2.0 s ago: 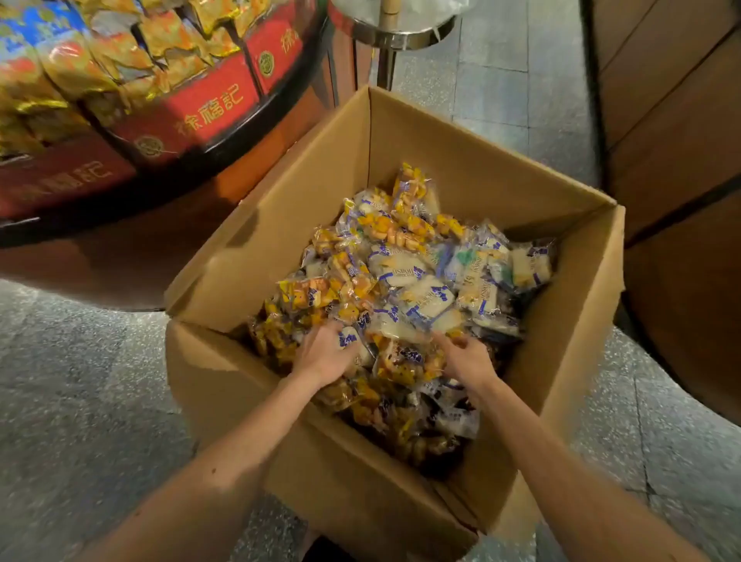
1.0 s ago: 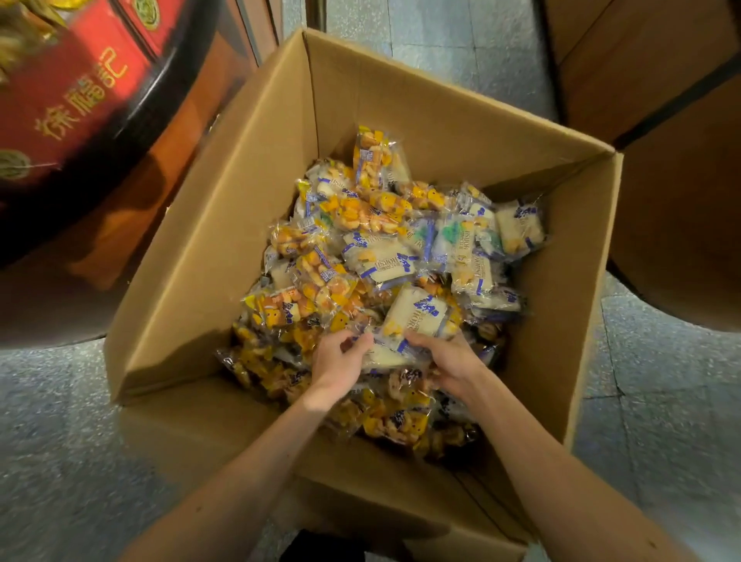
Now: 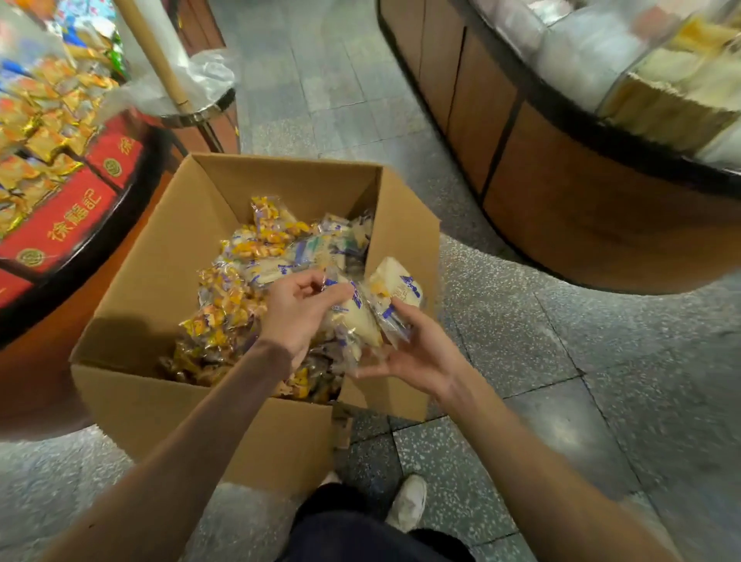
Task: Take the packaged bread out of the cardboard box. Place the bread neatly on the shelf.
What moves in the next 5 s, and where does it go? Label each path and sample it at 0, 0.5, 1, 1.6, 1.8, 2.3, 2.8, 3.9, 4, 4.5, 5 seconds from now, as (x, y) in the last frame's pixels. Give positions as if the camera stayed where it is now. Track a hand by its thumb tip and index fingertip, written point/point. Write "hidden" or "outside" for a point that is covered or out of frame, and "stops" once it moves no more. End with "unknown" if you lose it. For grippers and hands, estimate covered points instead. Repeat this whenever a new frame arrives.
clear-wrapped white bread packet: (351, 311) (625, 237) outside outside outside outside outside outside outside outside outside
clear-wrapped white bread packet: (394, 292) (724, 207) outside outside outside outside outside outside outside outside outside
left hand: (353, 289)/(345, 298) (664, 220)/(607, 226) outside outside outside outside outside outside outside outside outside
right hand: (382, 306)/(361, 303) (684, 236)/(656, 225) outside outside outside outside outside outside outside outside outside

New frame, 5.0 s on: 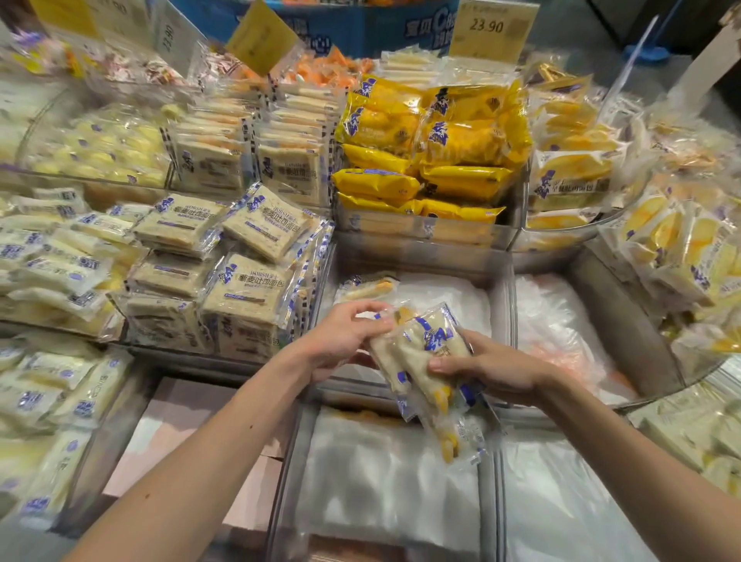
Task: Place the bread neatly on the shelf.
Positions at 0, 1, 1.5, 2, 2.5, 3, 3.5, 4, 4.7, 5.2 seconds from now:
clear-wrapped white bread packet: (433, 357) (475, 314) (466, 324) (442, 364) (453, 285) (460, 297) (454, 297) stops
clear-wrapped white bread packet: (391, 353) (409, 280) (418, 293) (406, 287) stops
bread packet with green sachet: (460, 432) (481, 380) (482, 389) (496, 418) (528, 365) (519, 355) (474, 334) (395, 339) (371, 311) (377, 323)
left hand: (394, 324)/(395, 312) (400, 271)/(389, 247) (410, 285)/(395, 269) (427, 342)/(444, 301) (438, 284)/(443, 262) (450, 299)/(446, 277) (467, 372)/(481, 330) (378, 333)/(364, 294) (364, 319)/(357, 298) (358, 319)/(353, 313)
right hand: (424, 372)/(415, 348) (462, 320)/(460, 319) (456, 327)/(459, 310) (441, 357)/(443, 356) (522, 326)/(518, 312) (516, 336)/(521, 310) (479, 299)/(466, 319) (418, 343)/(439, 334) (378, 338)/(384, 313) (383, 336)/(387, 313)

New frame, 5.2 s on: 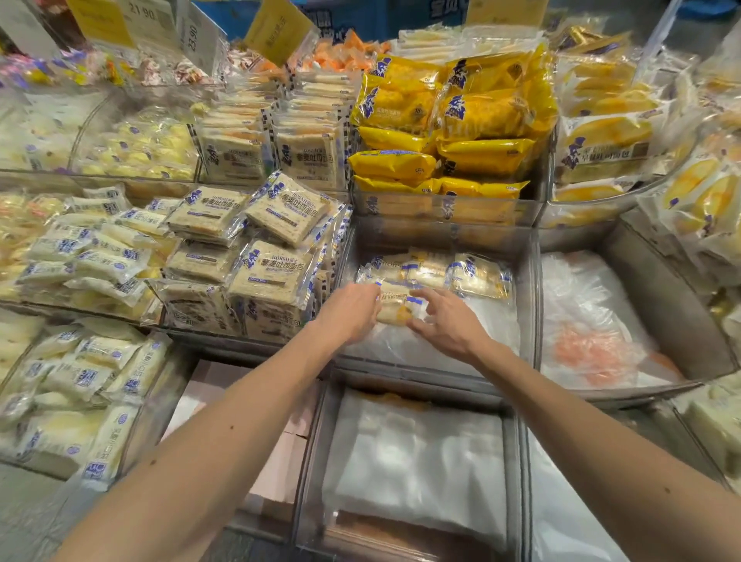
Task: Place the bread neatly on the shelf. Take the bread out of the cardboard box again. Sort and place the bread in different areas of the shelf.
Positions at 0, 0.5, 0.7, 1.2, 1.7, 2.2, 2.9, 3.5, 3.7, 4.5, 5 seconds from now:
bread packet with green sachet: (396, 305) (380, 298) stops
left hand: (377, 301)/(373, 295) (395, 497)/(370, 445) outside unknown
right hand: (403, 318)/(407, 295) outside outside unknown

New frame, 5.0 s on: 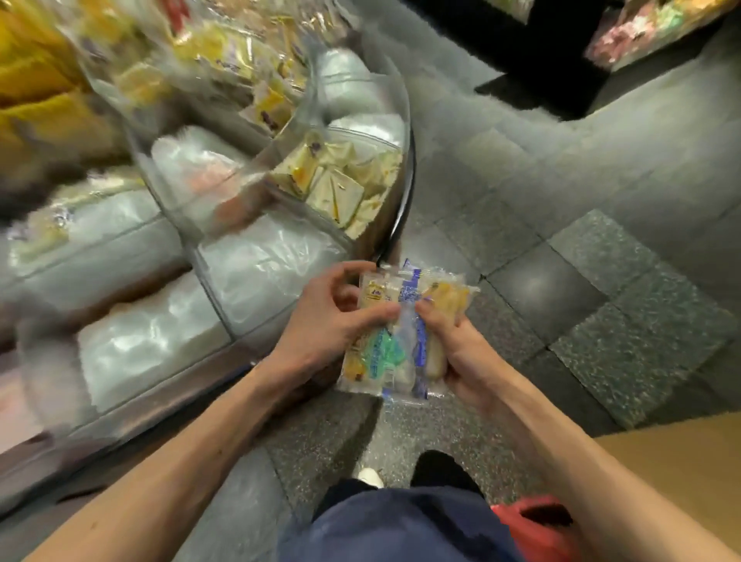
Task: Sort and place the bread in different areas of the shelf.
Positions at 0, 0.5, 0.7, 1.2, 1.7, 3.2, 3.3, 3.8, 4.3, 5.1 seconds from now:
clear-wrapped white bread packet: (384, 342) (223, 225) (178, 201) (34, 236) (1, 253) (10, 196) stops
clear-wrapped white bread packet: (440, 324) (258, 204) (212, 189) (86, 214) (91, 227) (90, 201) (95, 211) (67, 190) (121, 197) (93, 190)
bread packet with green sachet: hidden hidden hidden hidden hidden hidden hidden (125, 190) (139, 179) (75, 191)
clear-wrapped white bread packet: hidden hidden hidden hidden hidden hidden hidden (143, 213) (157, 202) (98, 214)
left hand: (400, 310)/(381, 268) (210, 195)/(205, 195) (170, 175)/(165, 186) (13, 190)/(38, 227) outside (51, 184)/(78, 203) (60, 192)/(86, 212) (40, 167)/(49, 180) (117, 168)/(121, 175) (41, 167)/(72, 174)
right hand: (412, 306)/(397, 307) (227, 189)/(229, 206) (176, 175)/(181, 195) (41, 199)/(59, 217) (68, 215)/(72, 225) (68, 178)/(70, 194) (60, 179)/(73, 201) (133, 168)/(121, 174) (146, 159)/(138, 166) (57, 166)/(77, 187)

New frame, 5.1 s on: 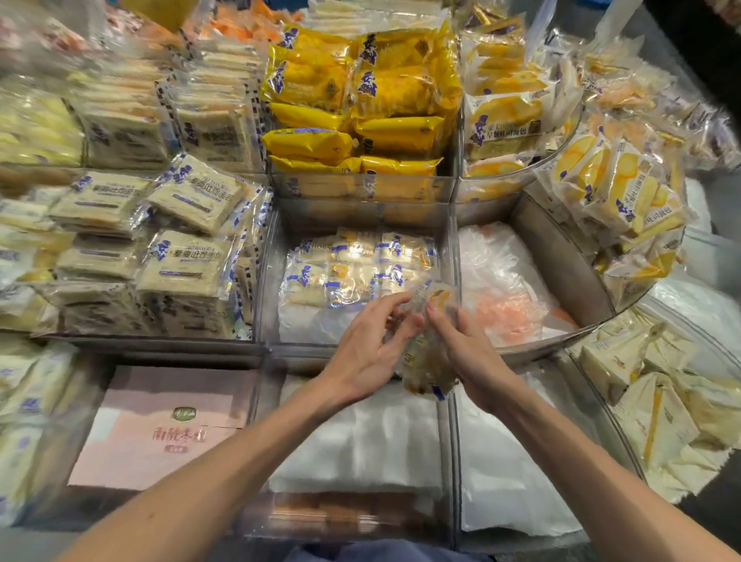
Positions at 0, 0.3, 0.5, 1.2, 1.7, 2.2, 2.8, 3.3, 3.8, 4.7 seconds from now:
bread packet with green sachet: (421, 330) (338, 334) (322, 355) (317, 327) (305, 332) hidden hidden hidden hidden hidden
clear-wrapped white bread packet: (428, 369) (370, 387) (365, 382) (397, 386) (389, 376) (369, 406) (366, 307) (363, 321) (360, 335) hidden
left hand: (422, 313)/(418, 295) (353, 329)/(347, 321) (324, 347)/(312, 337) (312, 334)/(310, 327) (323, 334)/(302, 347) (379, 360)/(390, 347) (345, 303)/(359, 286) (348, 319)/(366, 298) (331, 338)/(352, 343) (400, 463)/(364, 443)
right hand: (424, 300)/(411, 306) (360, 326)/(347, 342) (365, 328)/(348, 346) (405, 332)/(386, 351) (400, 322)/(378, 337) (370, 323)/(340, 354) (367, 329)/(381, 292) (373, 333)/(370, 316) (366, 323)/(374, 347) outside/(433, 538)

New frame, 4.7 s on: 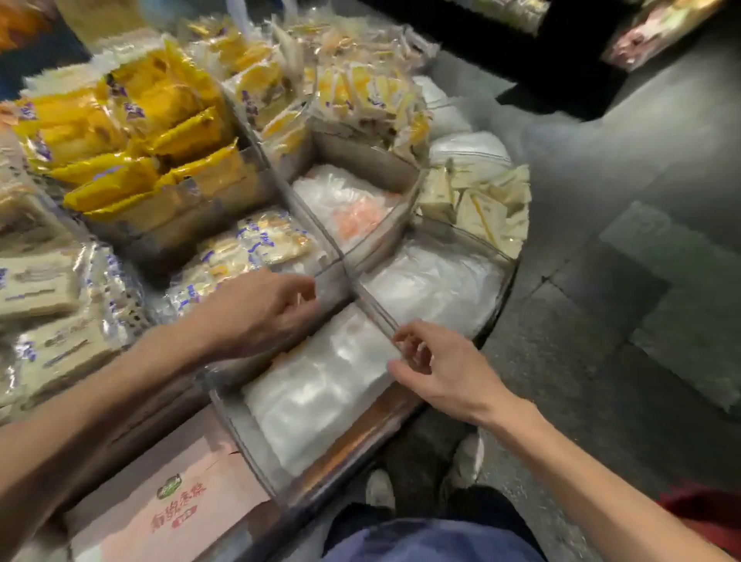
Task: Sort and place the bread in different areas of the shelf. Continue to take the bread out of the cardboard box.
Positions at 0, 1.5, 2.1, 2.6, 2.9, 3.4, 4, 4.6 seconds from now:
left hand: (329, 300)/(302, 313) outside outside outside outside outside outside outside
right hand: (386, 365)/(391, 344) outside outside outside outside outside outside outside

